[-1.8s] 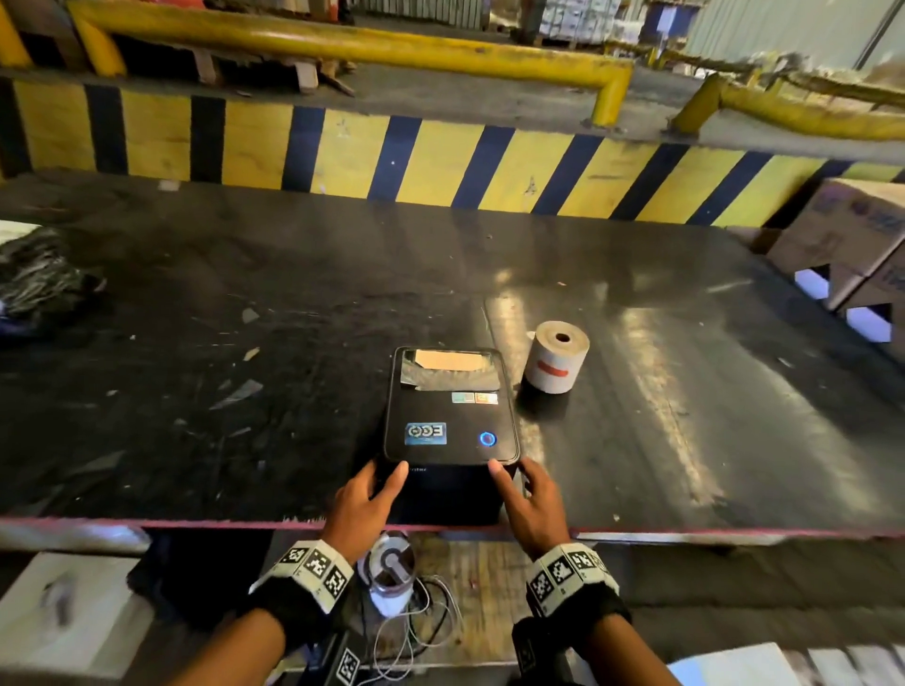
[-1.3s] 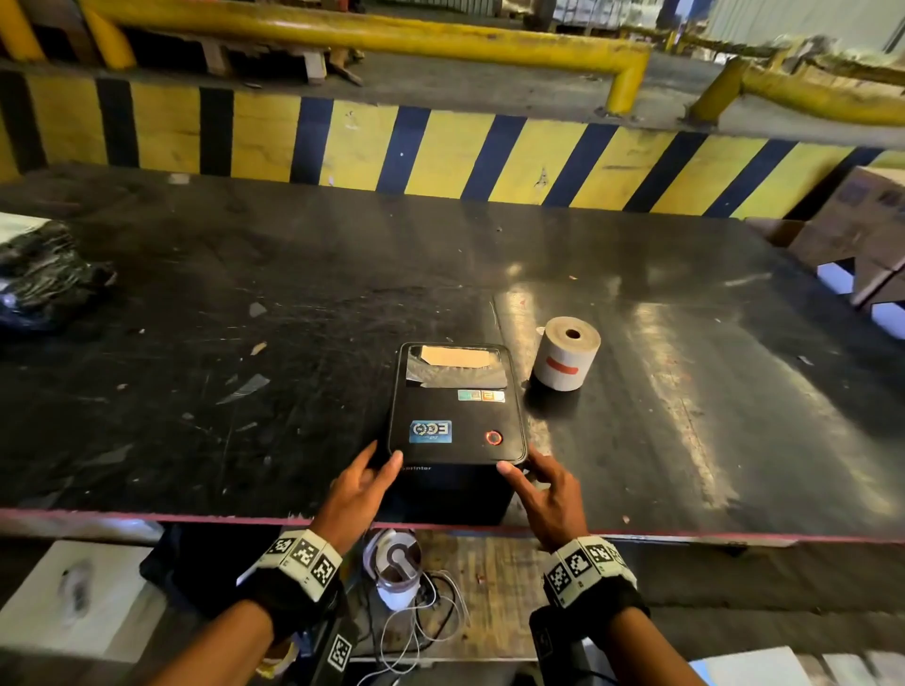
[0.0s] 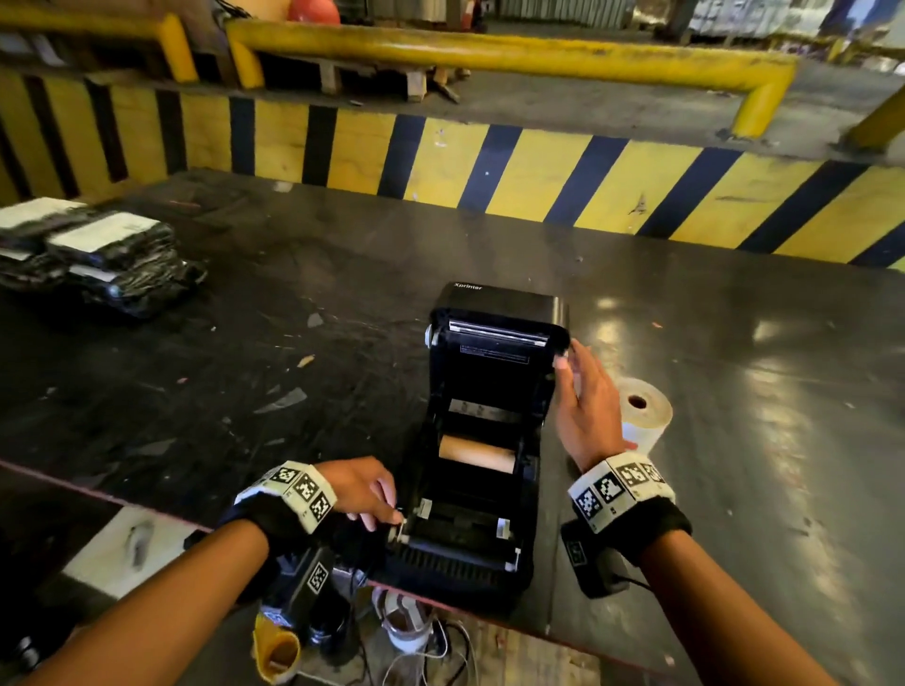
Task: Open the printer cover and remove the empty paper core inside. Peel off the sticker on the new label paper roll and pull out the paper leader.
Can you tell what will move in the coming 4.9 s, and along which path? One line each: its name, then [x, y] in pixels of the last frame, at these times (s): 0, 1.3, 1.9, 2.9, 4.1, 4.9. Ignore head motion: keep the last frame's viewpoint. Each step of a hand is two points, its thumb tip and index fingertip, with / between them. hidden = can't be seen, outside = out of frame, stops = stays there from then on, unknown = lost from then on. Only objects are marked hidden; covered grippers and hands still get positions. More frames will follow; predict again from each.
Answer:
white label paper roll: [641, 414] [641, 414] [641, 414] [641, 414] [631, 414] [747, 435]
brown cardboard core: [477, 454] [527, 442] [668, 547] [603, 488] [628, 538] [628, 538]
black roll spindle with flange: [520, 461] [572, 450] [712, 550] [685, 542] hidden [746, 584]
black spindle end disc: hidden [490, 423] [618, 474] [622, 513] hidden hidden
red sticker strip: [618, 439] [618, 439] [618, 439] [618, 439] [628, 423] [777, 451]
left hand: [405, 517]/[393, 511] [494, 430]/[496, 418] [602, 474]/[600, 456] [577, 498]/[574, 475] [613, 433]/[612, 432] [764, 417]/[734, 416]
right hand: [562, 360]/[557, 343] [572, 444]/[564, 443] [720, 535]/[711, 535] [726, 528]/[719, 532] [627, 417]/[642, 406] [798, 445]/[780, 429]

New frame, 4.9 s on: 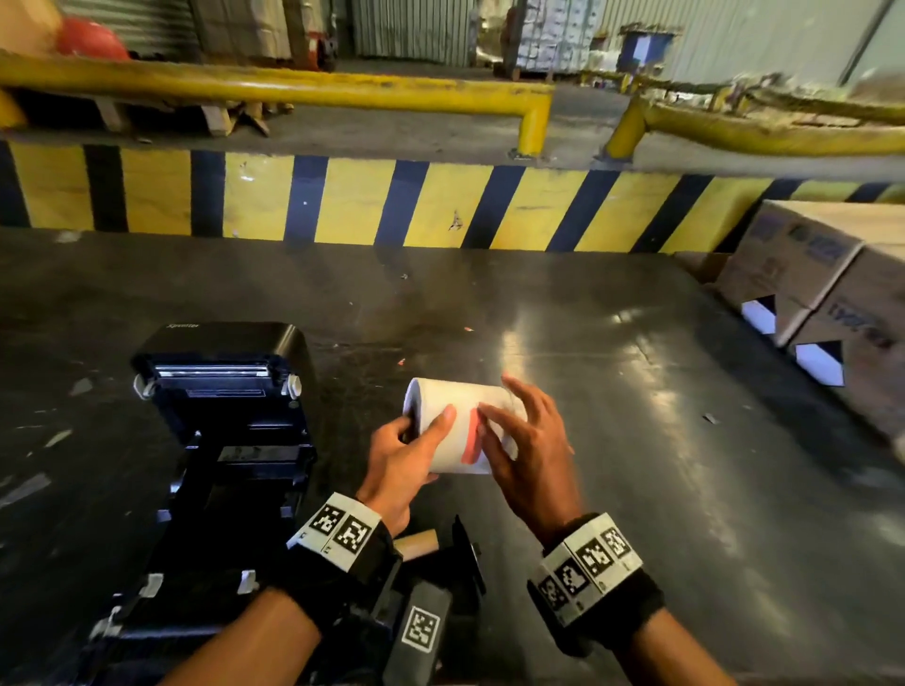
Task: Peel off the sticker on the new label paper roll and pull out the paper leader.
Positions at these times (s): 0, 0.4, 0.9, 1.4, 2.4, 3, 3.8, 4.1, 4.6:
white label paper roll: [461, 424] [473, 447] [465, 476] [471, 500] [459, 492] [445, 492] [453, 491] [451, 487] [451, 484]
red sticker strip: [472, 436] [488, 460] [507, 518] [493, 498] [530, 525] [536, 599] stops
left hand: [451, 407]/[443, 409] [467, 420]/[463, 438] [458, 448]/[457, 468] [472, 480]/[472, 489] [449, 494]/[449, 483] [432, 499]/[433, 485] [435, 517]/[429, 481] [432, 504]/[433, 477] [421, 488]/[429, 474]
right hand: [482, 426]/[479, 414] [501, 444]/[499, 451] [516, 520]/[509, 520] [501, 469]/[498, 476] [537, 508]/[539, 514] [535, 580]/[563, 564] [498, 411]/[477, 423] [480, 437]/[465, 445] [457, 491]/[461, 437]

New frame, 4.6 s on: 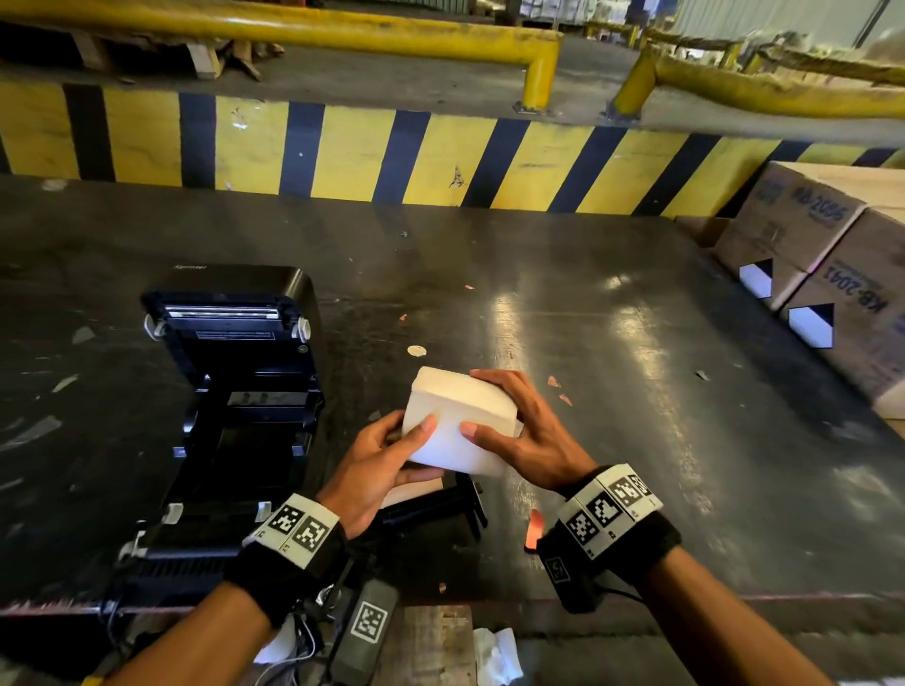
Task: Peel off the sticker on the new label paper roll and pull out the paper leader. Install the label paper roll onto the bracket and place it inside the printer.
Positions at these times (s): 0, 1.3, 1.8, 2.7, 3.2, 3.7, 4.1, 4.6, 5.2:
white label paper roll: [460, 421] [368, 439] [357, 427] [407, 393] [437, 382] [497, 397] [507, 406] [492, 409] [494, 419]
black roll spindle with flange: [444, 505] [427, 505] [454, 492] [466, 385] [488, 358] [452, 388] [462, 394] [446, 397] [443, 406]
black spindle end disc: hidden hidden hidden hidden hidden hidden hidden [398, 449] [399, 423]
left hand: [433, 422]/[439, 413] [347, 432]/[350, 431] [325, 423]/[336, 416] [388, 384]/[383, 372] [421, 369]/[406, 360] [394, 426]/[404, 431] [371, 450]/[374, 440] [383, 470]/[373, 447] [391, 451]/[389, 442]
right hand: [467, 425]/[470, 378] [456, 473]/[481, 482] [469, 473]/[484, 475] [469, 383]/[467, 365] [464, 368]/[476, 333] [524, 371]/[514, 368] [534, 383]/[526, 379] [521, 385]/[510, 382] [524, 392]/[516, 390]

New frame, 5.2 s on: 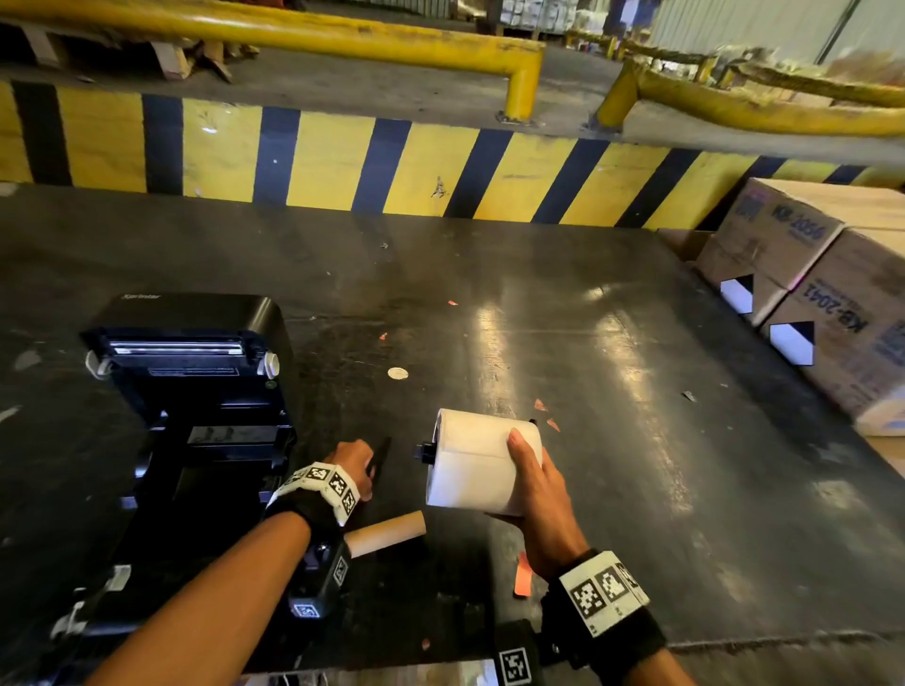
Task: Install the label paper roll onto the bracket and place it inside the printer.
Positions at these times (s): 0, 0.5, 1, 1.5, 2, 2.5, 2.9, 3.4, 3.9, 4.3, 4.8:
white label paper roll: [481, 461] [402, 447] [248, 458] [119, 472] [137, 464] [184, 482] [202, 487] [195, 489] [206, 492] stops
black roll spindle with flange: [426, 453] [343, 449] [304, 405] hidden hidden hidden hidden hidden hidden hidden hidden
black spindle end disc: [379, 458] [328, 450] [183, 460] hidden hidden hidden hidden hidden hidden hidden hidden
left hand: [370, 489]/[368, 478] [343, 486]/[356, 439] [172, 488]/[217, 441] [92, 450]/[129, 458] [112, 452]/[136, 448] [160, 476]/[175, 468] [175, 485]/[184, 475] [168, 511]/[123, 535] [156, 533]/[131, 528] [150, 545]/[118, 539] [142, 554]/[120, 534]
right hand: [513, 433]/[504, 428] [426, 418]/[419, 412] [261, 434]/[284, 404] [111, 463]/[193, 398] [138, 477]/[208, 401] [183, 495]/[248, 428] [206, 503]/[264, 440] [219, 510]/[255, 529] [248, 534]/[252, 548] [249, 541]/[246, 550] [238, 547]/[236, 556]

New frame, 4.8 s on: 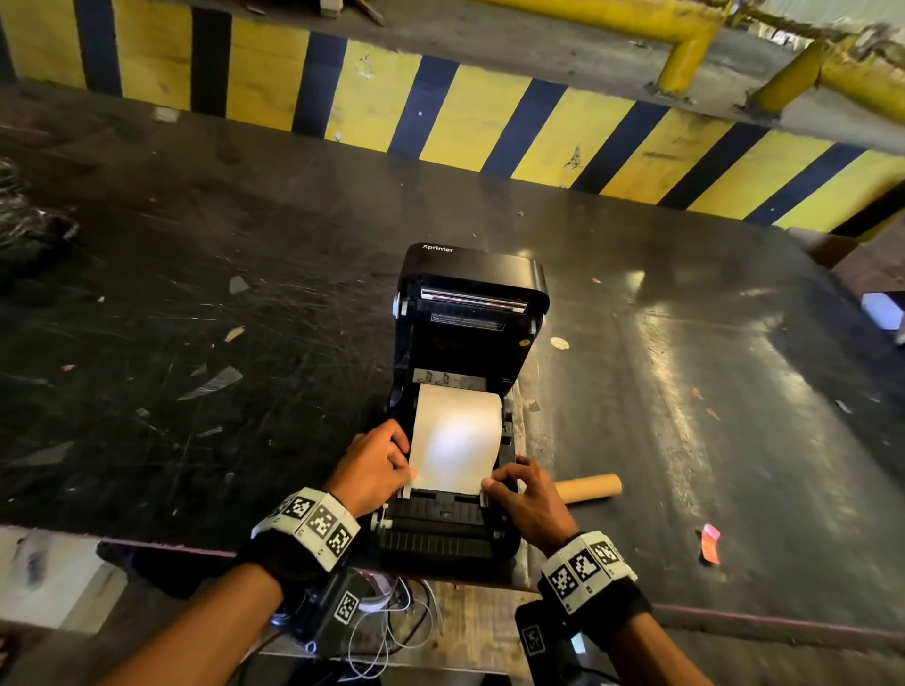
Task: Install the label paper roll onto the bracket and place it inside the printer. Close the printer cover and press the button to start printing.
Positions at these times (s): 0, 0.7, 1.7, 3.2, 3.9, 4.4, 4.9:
white label paper roll: [457, 431] [457, 432] [455, 433] [456, 439] [458, 459] stops
left hand: [413, 474]/[407, 455] [409, 470]/[406, 455] [408, 475]/[403, 455] [411, 534]/[421, 532] [394, 625]/[409, 610] [384, 548]/[376, 543] [374, 485]/[367, 540]
right hand: [479, 481]/[486, 489] [478, 479]/[485, 492] [480, 472]/[479, 483] [458, 537]/[453, 540] [451, 629]/[445, 629] [455, 603]/[449, 600] [497, 285]/[509, 263]

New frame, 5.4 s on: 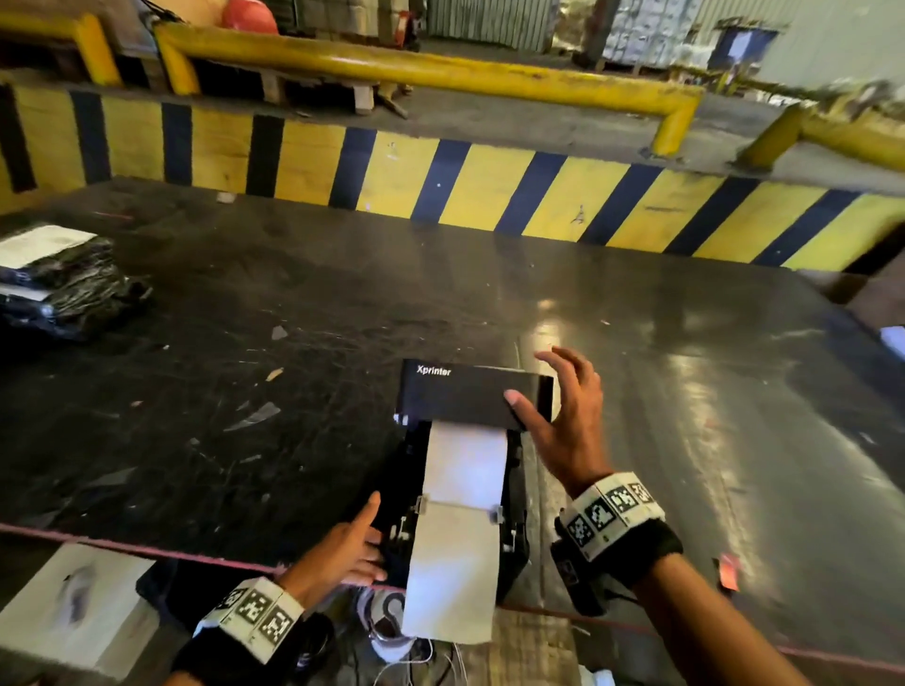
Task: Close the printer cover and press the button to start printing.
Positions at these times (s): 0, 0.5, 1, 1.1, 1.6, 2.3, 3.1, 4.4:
black label printer cover: [474, 395] [468, 462] stops
left hand: [378, 499]/[384, 541] [389, 484]/[361, 487] [416, 521]/[410, 511] [414, 514]/[405, 500] [406, 513]/[392, 502] [409, 519]/[417, 516] stops
right hand: [512, 393]/[533, 361] [493, 541]/[536, 457] [513, 524]/[536, 501] [544, 518]/[598, 478] [545, 512]/[516, 544] [532, 524]/[508, 548] stops

